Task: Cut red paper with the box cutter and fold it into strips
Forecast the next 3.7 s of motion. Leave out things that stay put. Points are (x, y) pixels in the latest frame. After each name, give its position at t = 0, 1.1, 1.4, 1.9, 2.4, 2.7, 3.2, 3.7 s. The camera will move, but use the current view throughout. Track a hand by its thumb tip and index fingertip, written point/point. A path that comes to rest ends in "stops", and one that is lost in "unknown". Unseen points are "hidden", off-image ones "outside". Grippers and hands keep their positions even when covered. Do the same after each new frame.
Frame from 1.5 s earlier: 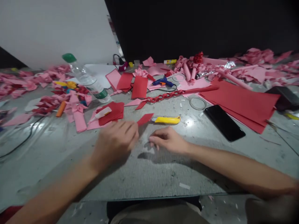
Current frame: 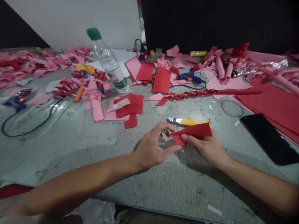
small red paper strip: (192, 133) (179, 134) (177, 136) (175, 135) (180, 144) (180, 145) (180, 147) (177, 148)
left hand: (180, 147)/(175, 131) (172, 133)/(174, 129) (171, 128)/(171, 132) (169, 127)/(168, 123) (177, 136)/(175, 127) (179, 137)/(177, 140) stops
right hand: (181, 136)/(183, 140) (185, 135)/(181, 130) (185, 136)/(180, 132) (180, 137)/(177, 132) (176, 141)/(174, 144) (175, 144)/(172, 145) (182, 75)/(180, 78) (176, 68)/(178, 68)

